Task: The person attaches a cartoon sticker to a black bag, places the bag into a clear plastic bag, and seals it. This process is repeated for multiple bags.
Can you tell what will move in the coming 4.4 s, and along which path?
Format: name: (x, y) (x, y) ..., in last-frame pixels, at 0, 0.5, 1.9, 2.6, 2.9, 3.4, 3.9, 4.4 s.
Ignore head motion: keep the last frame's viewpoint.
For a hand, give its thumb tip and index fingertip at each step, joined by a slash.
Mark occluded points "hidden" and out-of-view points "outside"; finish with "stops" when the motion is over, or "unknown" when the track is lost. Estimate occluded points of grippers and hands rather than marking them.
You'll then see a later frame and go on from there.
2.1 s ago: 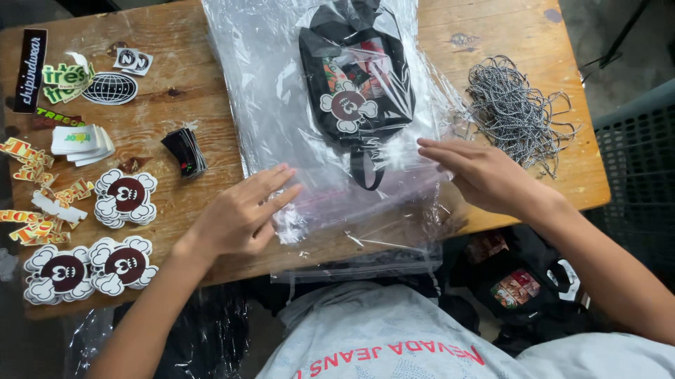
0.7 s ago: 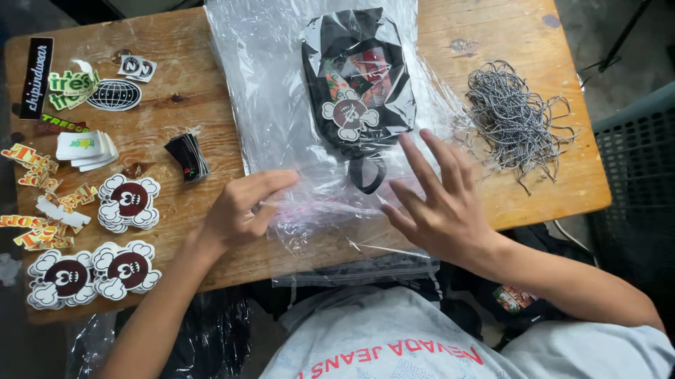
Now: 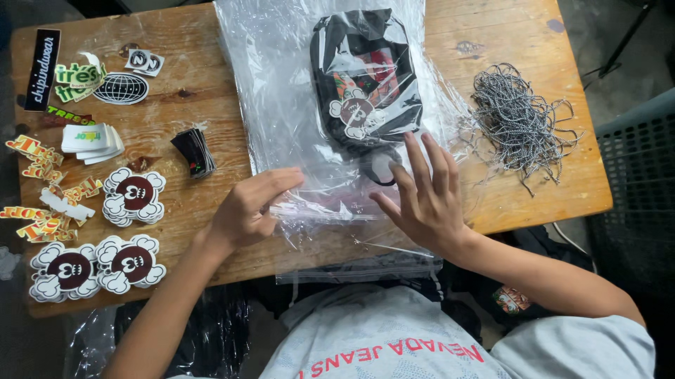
clear plastic bag: (361, 118) (362, 118) (364, 115) (364, 114) (365, 103) (361, 92) (362, 90) (363, 85)
left hand: (290, 194)/(306, 181) (287, 193)/(306, 182) (291, 188)/(307, 179) (281, 177)/(302, 172) (274, 167)/(294, 173) (275, 130)/(277, 133) (323, 154)/(353, 125) (334, 139)/(357, 109)
right hand: (370, 192)/(393, 164) (391, 185)/(379, 173) (450, 188)/(417, 162) (434, 173)/(416, 159) (441, 132)/(427, 145) (422, 107)/(420, 129) (420, 106)/(419, 128) (364, 159)/(374, 103)

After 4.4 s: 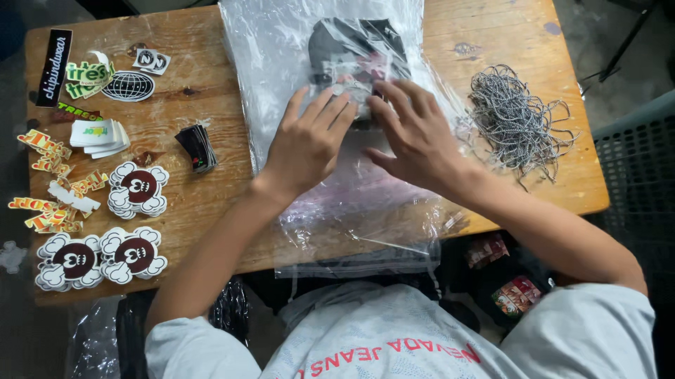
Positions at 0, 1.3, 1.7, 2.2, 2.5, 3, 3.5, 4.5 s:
black pouch with anime print: (359, 74) outside outside outside (163, 293) (221, 234) (182, 289) (182, 289)
clear plastic bag: (359, 78) outside outside outside (155, 294) (215, 232) (177, 290) (177, 290)
black pouch with anime print: (516, 296) (516, 296) (516, 296) (516, 296) (516, 296) (516, 296) (516, 296) (552, 333)
left hand: (331, 134)/(354, 103) outside outside outside (173, 284)/(129, 283) (225, 232)/(188, 217) (348, 293)/(348, 291) (511, 310)/(514, 283)
right hand: (361, 154)/(370, 97) outside/(187, 378) (126, 331)/(123, 310) (90, 344)/(78, 320) (159, 264)/(143, 243) (236, 199)/(226, 177) (355, 280)/(353, 262) (547, 329)/(571, 331)

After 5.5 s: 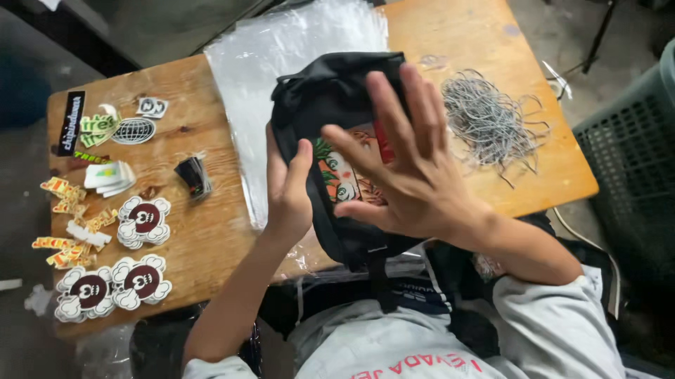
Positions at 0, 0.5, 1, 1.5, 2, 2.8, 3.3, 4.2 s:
black pouch with anime print: (348, 163) (313, 145) (308, 126) (285, 117) (307, 116) (323, 103) stops
black and white string: hidden hidden hidden hidden hidden (467, 74) (501, 60) hidden
left hand: (304, 141)/(296, 108) (268, 118)/(272, 97) (282, 139)/(278, 115) (254, 133)/(235, 111) (278, 131)/(260, 99) (319, 160)/(328, 159) (315, 159)/(324, 158) (320, 304)/(324, 302)
right hand: (337, 215)/(329, 133) (341, 76)/(352, 67) (348, 86)/(368, 67) (333, 143)/(354, 124) (341, 130)/(351, 118) (466, 77)/(471, 78) (504, 25)/(497, 34) (152, 248)/(143, 212)

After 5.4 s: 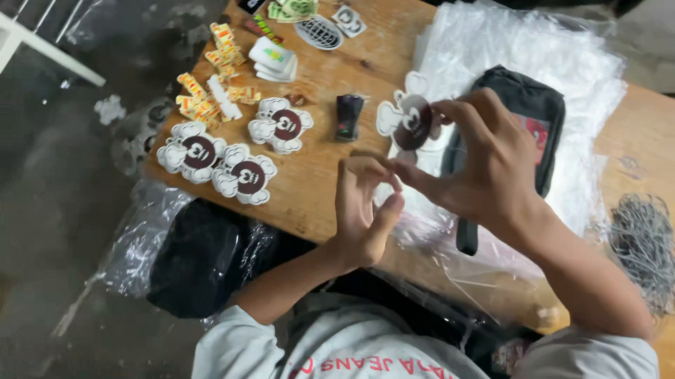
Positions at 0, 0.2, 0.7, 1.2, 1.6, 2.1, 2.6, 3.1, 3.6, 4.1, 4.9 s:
skull and crossbones cartoon tag: (411, 120) (532, 151) (542, 160) (541, 177) (543, 179) (538, 175) (544, 176) (596, 172) (565, 175) (534, 165) (534, 165)
black and white string: hidden hidden (513, 178) (521, 186) (524, 188) (529, 182) (557, 176) (545, 183) (502, 187) (498, 186) (515, 186)
left hand: (398, 197)/(384, 178) (520, 174)/(513, 160) (514, 163)/(508, 168) (516, 179)/(515, 184) (512, 184)/(517, 189) (514, 179)/(525, 180) (511, 178)/(520, 183) (483, 194)/(525, 194) (492, 192)/(476, 193) (496, 194)/(494, 199) (506, 164)/(502, 171)
right hand: (389, 159)/(438, 111) (506, 177)/(561, 142) (574, 168)/(589, 148) (528, 187)/(535, 187) (530, 188)/(538, 190) (533, 188)/(535, 177) (597, 172)/(591, 164) (584, 172)/(585, 170) (506, 208)/(519, 198) (500, 205)/(514, 198) (537, 192)/(531, 176)

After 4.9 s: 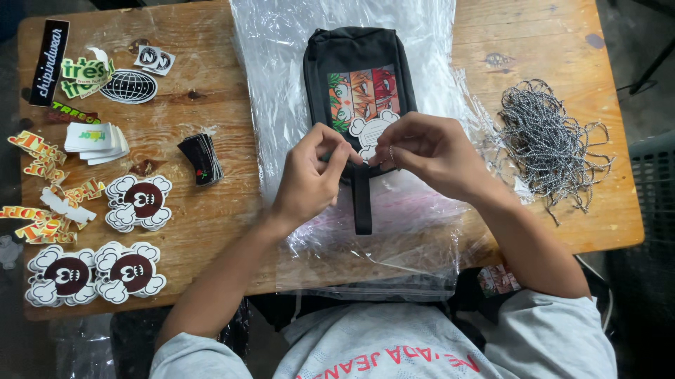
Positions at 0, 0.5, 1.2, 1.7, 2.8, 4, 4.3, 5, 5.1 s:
left hand: (347, 145)/(350, 152) (356, 151)/(357, 152) (358, 154)/(346, 148) (360, 162)/(358, 150) (353, 166)/(356, 170) (361, 160)/(368, 160) (356, 158)/(362, 164) stops
right hand: (393, 155)/(377, 144) (372, 148)/(368, 131) (360, 162)/(357, 156) (370, 169)/(364, 168) (364, 169)/(371, 168) (359, 166)/(361, 155) (368, 157)/(365, 161) stops

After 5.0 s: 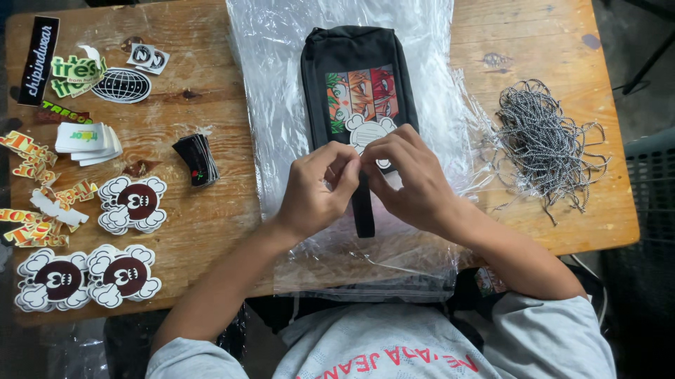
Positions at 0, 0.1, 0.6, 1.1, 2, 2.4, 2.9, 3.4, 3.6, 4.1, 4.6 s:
black pouch with anime print: (359, 98) (359, 98) (359, 98) (359, 98) (359, 98) (355, 102) (353, 103) (355, 106) (354, 105) (366, 117) (439, 176)
skull and crossbones cartoon tag: (370, 137) (370, 137) (370, 137) (370, 137) (370, 137) (369, 143) (371, 136) (357, 106) (357, 106) (375, 122) (436, 185)
black and white string: (361, 158) (363, 160) (364, 158) (367, 161) (367, 164) (363, 165) (356, 162) (352, 150) (352, 150) (390, 188) (454, 249)
left hand: (359, 159)/(362, 168) (357, 159)/(363, 169) (360, 159)/(365, 166) (358, 156)/(361, 161) (357, 160)/(358, 168) (346, 153)/(346, 157) (337, 152)/(342, 153) (316, 134)/(304, 115) (315, 127)/(298, 110) (348, 126)/(347, 133) (384, 180)/(387, 212)
right hand: (369, 161)/(363, 161) (370, 160)/(366, 157) (371, 158)/(366, 160) (379, 158)/(375, 158) (370, 159)/(378, 162) (395, 185)/(371, 125) (381, 134)/(372, 129) (367, 65)/(357, 39) (384, 100)/(430, 121) (419, 114)/(422, 88) (472, 237)/(481, 197)

